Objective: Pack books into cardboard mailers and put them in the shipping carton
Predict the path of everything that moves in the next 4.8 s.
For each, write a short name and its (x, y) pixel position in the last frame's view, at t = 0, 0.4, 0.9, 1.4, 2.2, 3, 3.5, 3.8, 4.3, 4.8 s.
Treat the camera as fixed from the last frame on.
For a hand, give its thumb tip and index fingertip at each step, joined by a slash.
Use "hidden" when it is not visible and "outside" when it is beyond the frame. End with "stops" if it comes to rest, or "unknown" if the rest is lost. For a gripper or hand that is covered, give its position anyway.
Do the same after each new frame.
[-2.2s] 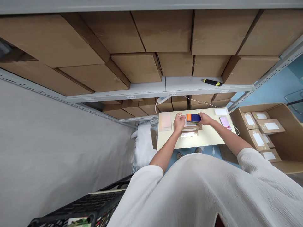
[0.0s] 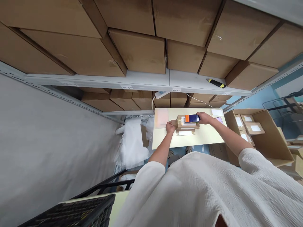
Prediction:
orange and blue tape dispenser: (192, 119) (192, 118) (191, 119) (196, 119) (206, 121) (205, 121) (209, 125) stops
left hand: (175, 124)/(172, 122) (178, 124)/(177, 121) (184, 126)/(182, 116) (182, 126)/(182, 116) (182, 127)/(182, 116) (183, 127)/(183, 116) (183, 127)/(183, 118) (183, 127)/(183, 117) (183, 116)/(177, 110) (180, 128)/(176, 120)
right hand: (198, 122)/(196, 118) (198, 122)/(196, 118) (198, 123)/(195, 118) (204, 123)/(201, 119) (214, 124)/(210, 120) (205, 125)/(207, 121) (210, 130)/(210, 128) (207, 124)/(207, 121) (197, 116)/(201, 108) (197, 126)/(199, 121)

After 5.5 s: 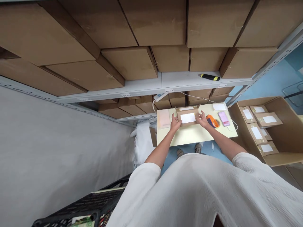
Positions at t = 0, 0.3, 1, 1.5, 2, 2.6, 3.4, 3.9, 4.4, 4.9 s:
pink wrapped book: (164, 119) (164, 119) (164, 119) (164, 119) (164, 119) (164, 118) (168, 103) (187, 116) (188, 120) (188, 121)
left hand: (181, 121)/(173, 113) (181, 122)/(172, 116) (180, 120)/(180, 123) (182, 132)/(182, 125) (163, 122)/(162, 119) (162, 123)/(158, 123) (165, 114)/(161, 114) (178, 121)/(179, 119) (178, 118)/(180, 116) (184, 134)/(182, 122)
right hand: (194, 118)/(200, 109) (194, 119)/(202, 111) (197, 115)/(195, 115) (193, 128)/(190, 114) (192, 128)/(190, 114) (193, 128)/(191, 114) (192, 128)/(190, 114) (196, 127)/(196, 113) (198, 120)/(201, 111) (198, 117)/(196, 114)

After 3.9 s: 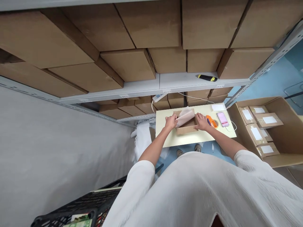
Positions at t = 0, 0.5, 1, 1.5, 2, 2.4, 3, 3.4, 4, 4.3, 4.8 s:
orange and blue tape dispenser: (212, 122) (212, 122) (212, 122) (212, 122) (212, 122) (212, 122) (210, 122) (207, 116) (187, 114) (190, 114) (192, 115)
left hand: (176, 121)/(176, 120) (176, 118)/(178, 116) (182, 135)/(180, 122) (178, 123)/(177, 116) (178, 123)/(178, 114) (180, 127)/(183, 120) (180, 127)/(182, 121) (180, 127)/(182, 121) (179, 126)/(181, 121) (179, 127)/(182, 122) (182, 115)/(181, 112)
right hand: (194, 128)/(195, 114) (196, 120)/(199, 111) (196, 117)/(194, 115) (193, 115)/(193, 113) (191, 115)/(190, 114) (197, 122)/(196, 118) (209, 125)/(209, 124) (209, 118)/(209, 118) (189, 118)/(190, 115) (190, 120)/(194, 115) (192, 121)/(195, 116)

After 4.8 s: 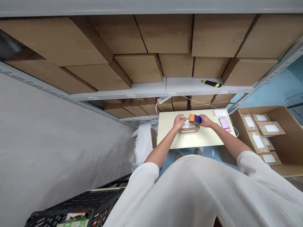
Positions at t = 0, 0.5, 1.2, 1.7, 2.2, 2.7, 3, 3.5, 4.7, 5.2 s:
orange and blue tape dispenser: (196, 119) (194, 119) (192, 120) (191, 120) (191, 120) (191, 121) (194, 121) (211, 120) (206, 122) (205, 107)
left hand: (186, 118)/(184, 115) (186, 120)/(180, 116) (173, 123)/(169, 120) (178, 125)/(175, 123) (178, 125)/(177, 120) (182, 129)/(182, 119) stops
right hand: (195, 125)/(198, 120) (194, 124)/(197, 120) (196, 123)/(197, 119) (196, 123)/(196, 120) (196, 124)/(196, 120) (198, 125)/(196, 120) (200, 125)/(199, 121) (218, 123)/(215, 120) (207, 127)/(205, 122) (207, 109)/(211, 108)

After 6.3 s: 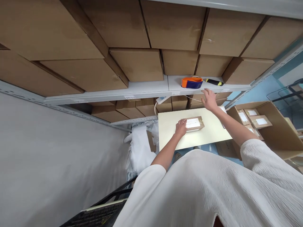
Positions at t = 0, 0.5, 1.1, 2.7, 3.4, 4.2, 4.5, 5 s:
white shipping label: (218, 109) (218, 109) (218, 109) (221, 107) (220, 107) (213, 109) (208, 109) (211, 111)
left hand: (186, 129)/(187, 120) (198, 125)/(199, 119) (216, 119)/(217, 117) (220, 110)/(220, 107) (219, 110)/(219, 107) (207, 109)/(207, 107) (206, 110)/(206, 108) (209, 109)/(204, 103)
right hand: (201, 100)/(200, 90) (214, 121)/(212, 117) (226, 115)/(224, 114) (223, 108)/(222, 106) (222, 107)/(221, 106) (222, 111)/(221, 111) (224, 111)/(222, 110) (214, 113)/(213, 109)

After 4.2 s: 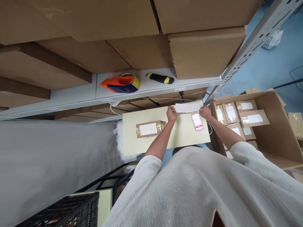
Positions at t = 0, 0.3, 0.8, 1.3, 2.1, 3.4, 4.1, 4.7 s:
small cardboard mailer box: (150, 129) (150, 129) (150, 129) (150, 129) (150, 129) (150, 129) (154, 132) (191, 138)
white shipping label: (186, 108) (176, 111) (175, 116) (151, 125) (150, 130) (150, 130) (155, 130) (192, 138)
left hand: (175, 111)/(174, 109) (172, 113)/(171, 110) (169, 116)/(163, 107) (139, 122)/(142, 121) (141, 133)/(138, 128) (147, 140)/(146, 128) (151, 141)/(146, 126) (185, 144)/(184, 130)
right hand: (199, 110)/(199, 109) (201, 111)/(201, 109) (178, 119)/(179, 113) (154, 125)/(159, 122) (156, 130)/(156, 122) (150, 140)/(152, 127) (160, 139)/(164, 126) (195, 149)/(204, 138)

